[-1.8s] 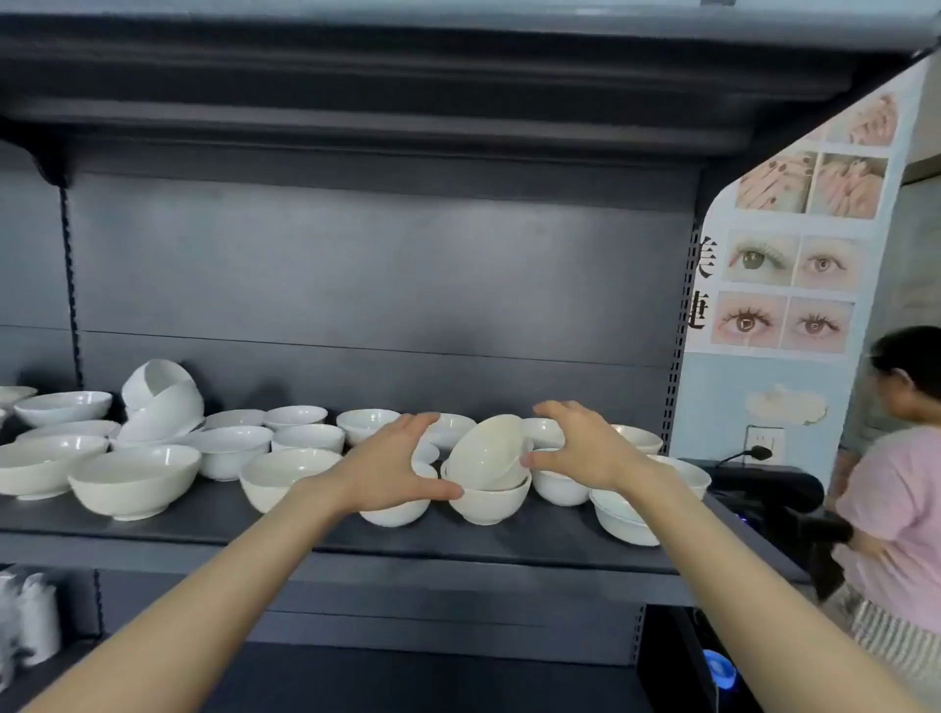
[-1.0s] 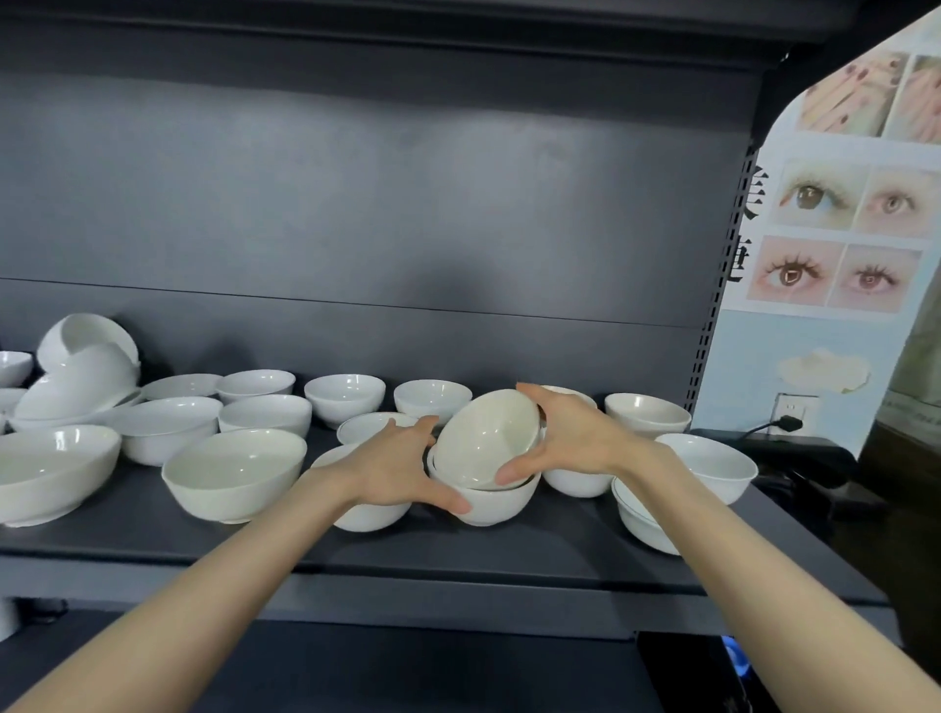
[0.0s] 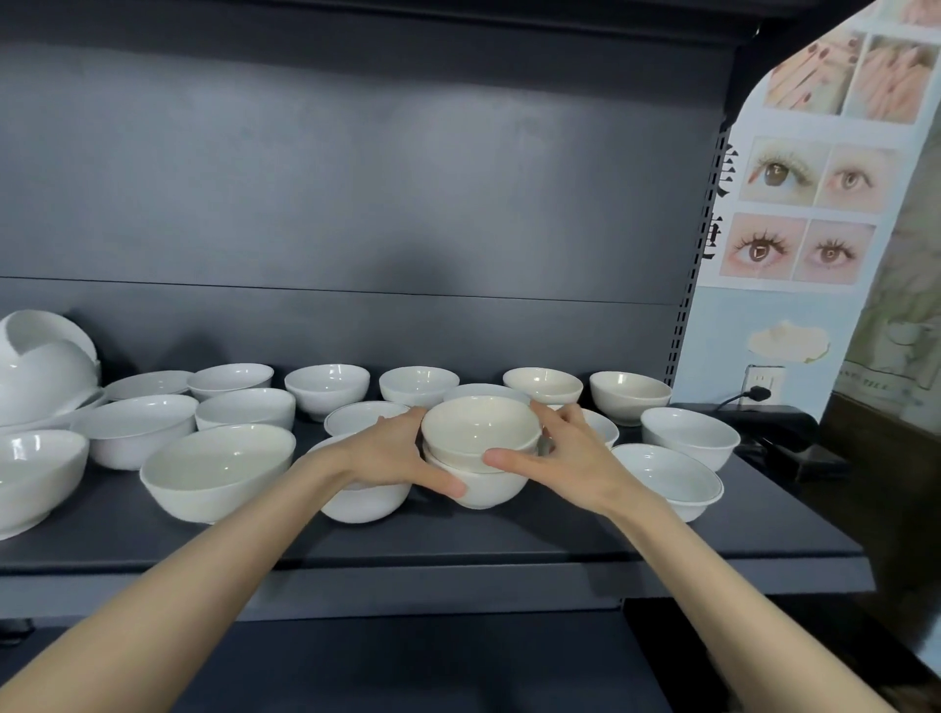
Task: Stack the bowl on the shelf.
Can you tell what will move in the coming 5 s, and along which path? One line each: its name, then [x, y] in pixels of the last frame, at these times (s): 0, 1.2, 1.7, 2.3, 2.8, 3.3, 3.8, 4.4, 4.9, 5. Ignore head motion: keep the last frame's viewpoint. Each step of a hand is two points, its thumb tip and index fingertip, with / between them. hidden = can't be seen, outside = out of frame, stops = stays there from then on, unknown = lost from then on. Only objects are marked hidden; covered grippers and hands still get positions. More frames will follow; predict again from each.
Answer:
small cream bowl: [479, 431] [557, 323] [557, 337] [551, 355] stops
small cream bowl: [479, 484] [555, 364] [559, 370] [552, 384] stops
left hand: [468, 495]/[486, 435] [549, 365]/[525, 325] [552, 374]/[530, 347] [542, 392]/[529, 366] [548, 391]/[531, 370] [547, 388]/[525, 373] [536, 388]/[523, 377] [539, 387]/[524, 381] [538, 385]/[532, 374] [538, 382]/[531, 372]
right hand: [482, 451]/[508, 401] [572, 335]/[589, 307] [572, 347]/[572, 325] [565, 368]/[566, 347] [566, 369]/[559, 357] [566, 363]/[563, 364] [564, 364]/[559, 355] [570, 359]/[566, 360] [566, 361]/[572, 364] [566, 360]/[573, 366]

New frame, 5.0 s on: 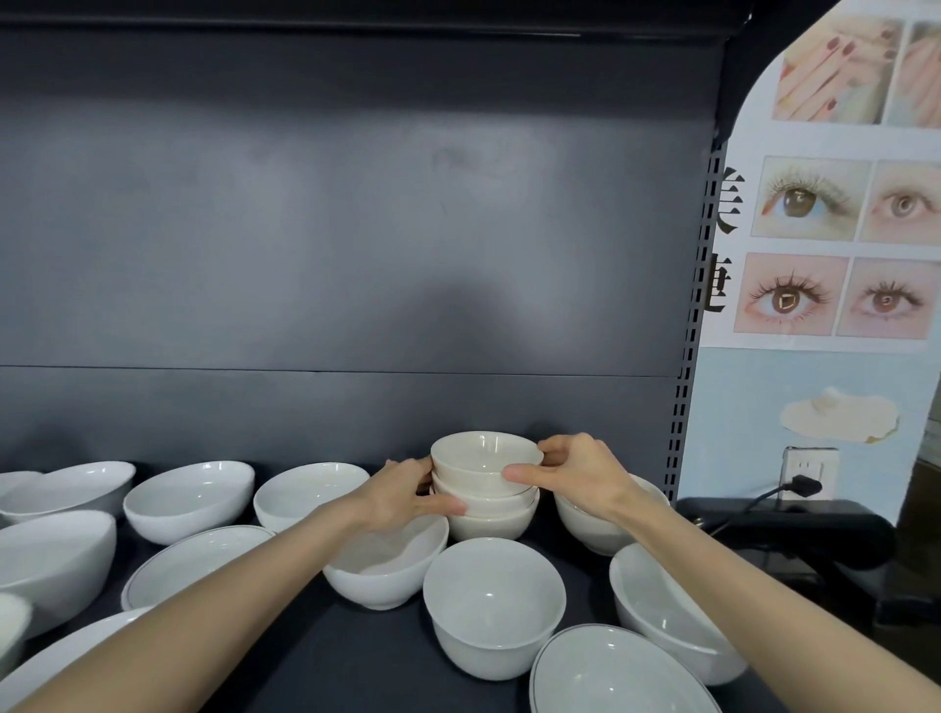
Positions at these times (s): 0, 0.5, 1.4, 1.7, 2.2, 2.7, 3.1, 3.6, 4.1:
small cream bowl: [485, 460] [483, 464] [501, 479] stops
small cream bowl: [600, 525] [600, 525] [615, 505] [616, 503] [635, 438] [512, 409] [492, 435] [485, 442] [491, 443]
left hand: [468, 499]/[458, 483] [448, 488]/[436, 484] [606, 519]/[569, 535] [609, 525]/[572, 544] [622, 460]/[582, 419] [491, 431]/[472, 399] [470, 466]/[459, 441] [465, 502]/[447, 447] [475, 506]/[462, 469]
right hand: [501, 471]/[520, 473] [519, 472]/[533, 451] [648, 505]/[648, 464] [644, 511]/[636, 502] [669, 459]/[647, 422] [535, 414]/[539, 394] [505, 444]/[523, 423] [498, 459]/[512, 447] [510, 471]/[525, 435]

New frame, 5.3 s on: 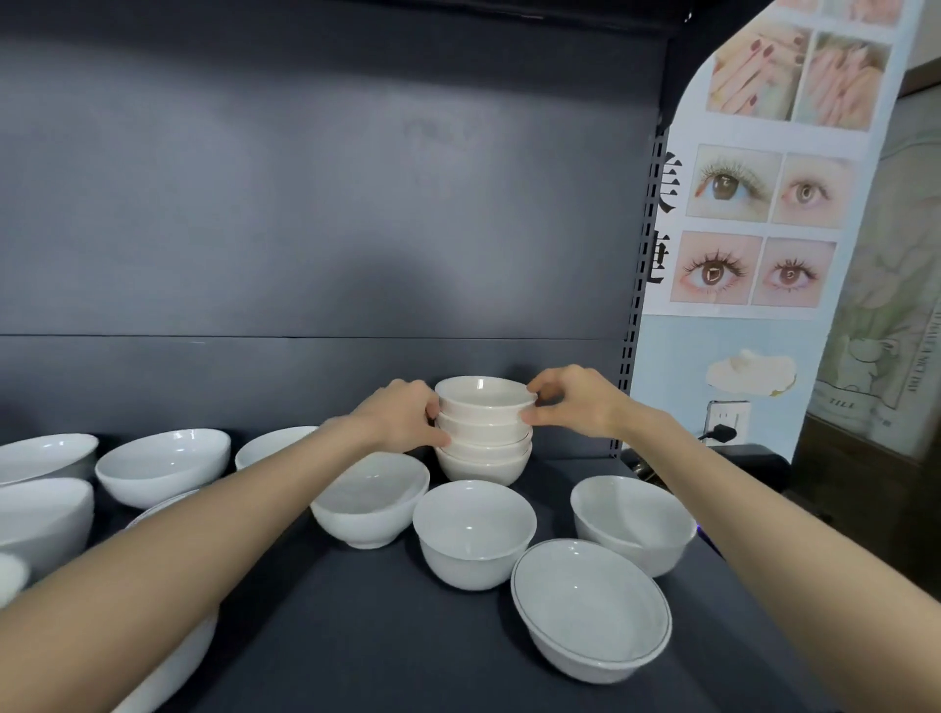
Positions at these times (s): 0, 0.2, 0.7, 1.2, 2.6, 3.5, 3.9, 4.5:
shallow white bowl with rim line: [591, 609] [591, 609] [591, 609] [588, 610] [425, 594] [51, 495] [154, 480] [192, 499]
left hand: [447, 438]/[428, 427] [452, 420]/[451, 391] [495, 563]/[482, 490] [488, 630]/[459, 520] outside/[385, 626] outside/[21, 497] [108, 521]/[112, 502] [138, 533]/[143, 526]
right hand: [521, 416]/[527, 394] [540, 408]/[540, 382] [625, 533]/[611, 482] [616, 678]/[614, 583] [457, 687]/[482, 650] outside/[61, 530] [93, 522]/[177, 504] [178, 536]/[220, 510]

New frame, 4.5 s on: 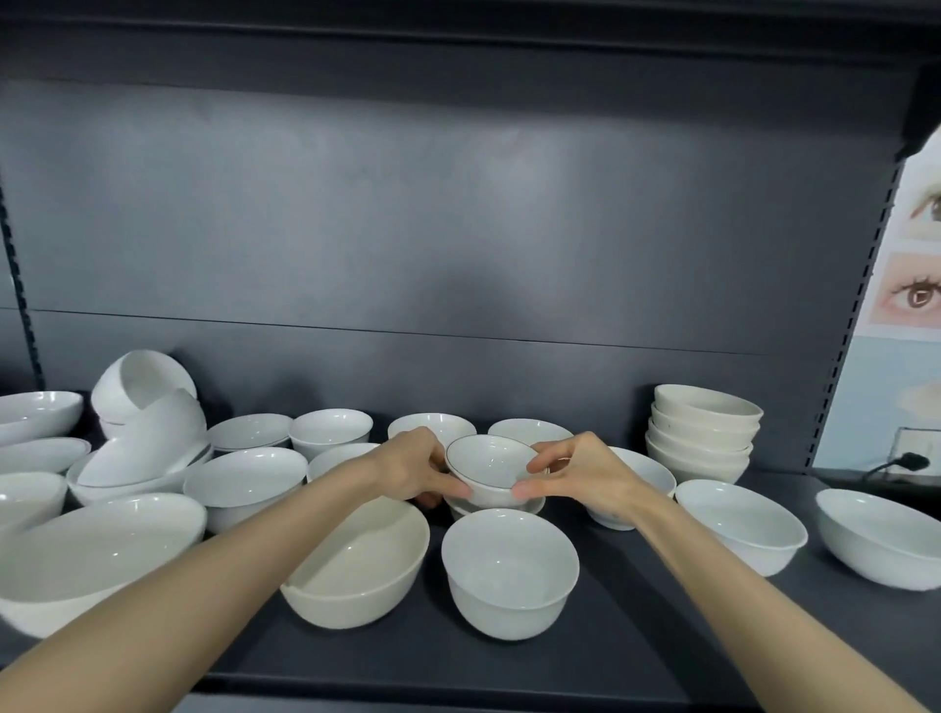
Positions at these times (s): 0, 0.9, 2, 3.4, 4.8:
white flared bowl: [509, 570] [509, 570] [509, 570] [594, 535] [741, 501]
left hand: [468, 489]/[453, 486] [463, 500]/[437, 498] [470, 552]/[453, 498] [597, 601]/[548, 533] [746, 560]/[673, 508]
right hand: [514, 495]/[523, 479] [510, 507]/[546, 491] [558, 543]/[558, 507] [657, 572]/[665, 550] [794, 531]/[809, 515]

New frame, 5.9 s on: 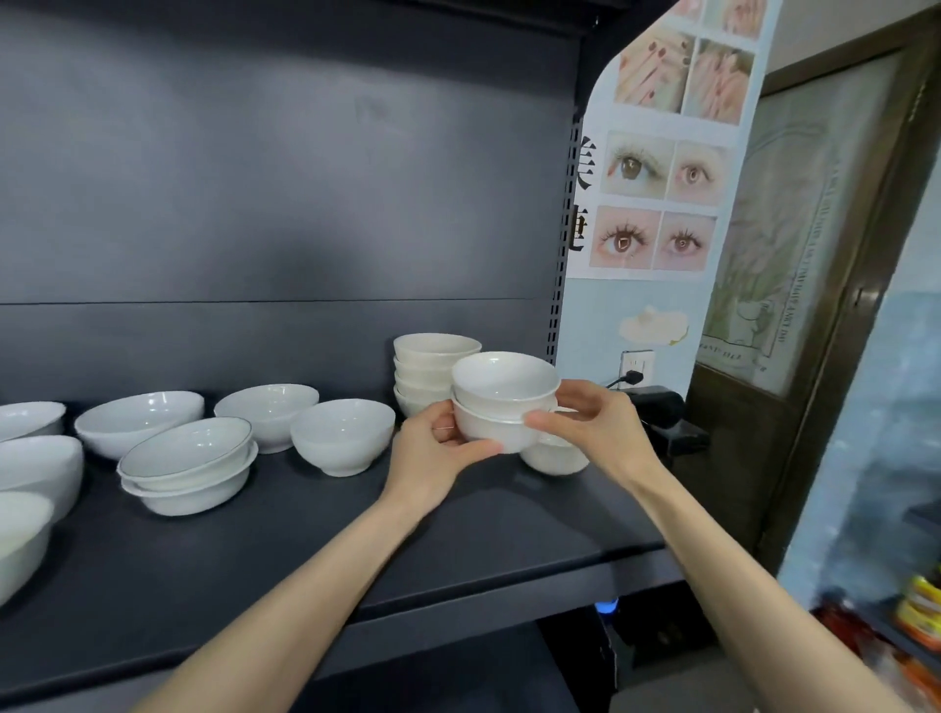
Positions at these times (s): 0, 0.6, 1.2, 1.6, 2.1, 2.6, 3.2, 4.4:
white flared bowl: [504, 384] [562, 388] [546, 383] [529, 372] [528, 372] [530, 373] [519, 375] [519, 375]
white flared bowl: [503, 429] [565, 423] [550, 413] [533, 400] [530, 399] [531, 400] [520, 397] [520, 397]
white flared bowl: [553, 457] [553, 457] [554, 437] [535, 422] [530, 422] [530, 423] [519, 417] [519, 417]
left hand: [492, 453]/[475, 417] [566, 433]/[537, 412] [546, 437]/[524, 405] [524, 421]/[511, 393] [522, 418]/[502, 382] [524, 421]/[506, 394] [415, 375]/[396, 338] outside
right hand: [527, 418]/[536, 387] [590, 414]/[591, 384] [572, 404]/[576, 361] [553, 386]/[552, 363] [551, 385]/[552, 367] [559, 386]/[554, 363] [489, 353]/[483, 327] outside

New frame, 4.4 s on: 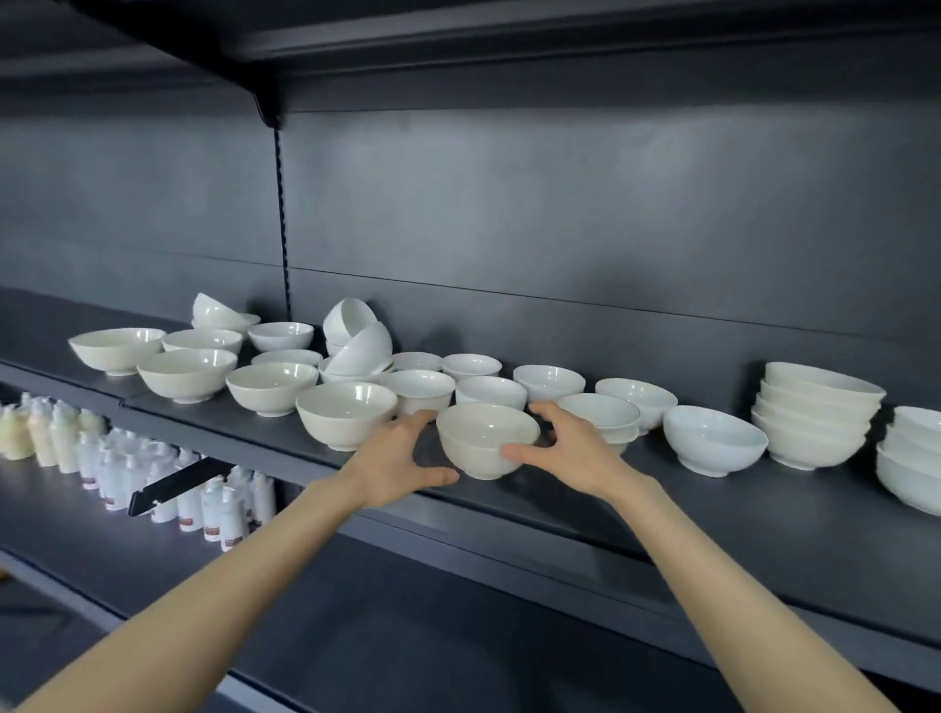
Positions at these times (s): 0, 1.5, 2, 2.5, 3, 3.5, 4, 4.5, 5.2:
glossy cream bowl: [487, 438] [319, 381] [329, 378] [505, 377] [765, 369] [841, 318] [849, 334] [852, 353] [845, 354]
glossy cream bowl: [346, 413] [370, 434] [383, 429] [543, 430] [756, 423] [823, 367] [817, 378] [801, 389] [794, 388]
left hand: [460, 476]/[448, 416] [310, 420]/[314, 378] [327, 423]/[315, 371] [502, 423]/[476, 369] [757, 421]/[714, 359] [830, 361]/[784, 318] [837, 372]/[791, 338] [831, 388]/[791, 361] [818, 391]/[788, 360]
right hand: [501, 448]/[513, 414] [343, 397]/[353, 377] [351, 399]/[361, 376] [534, 404]/[553, 382] [782, 386]/[813, 361] [870, 336]/[903, 314] [866, 350]/[883, 337] [860, 371]/[883, 358] [863, 362]/[874, 345]

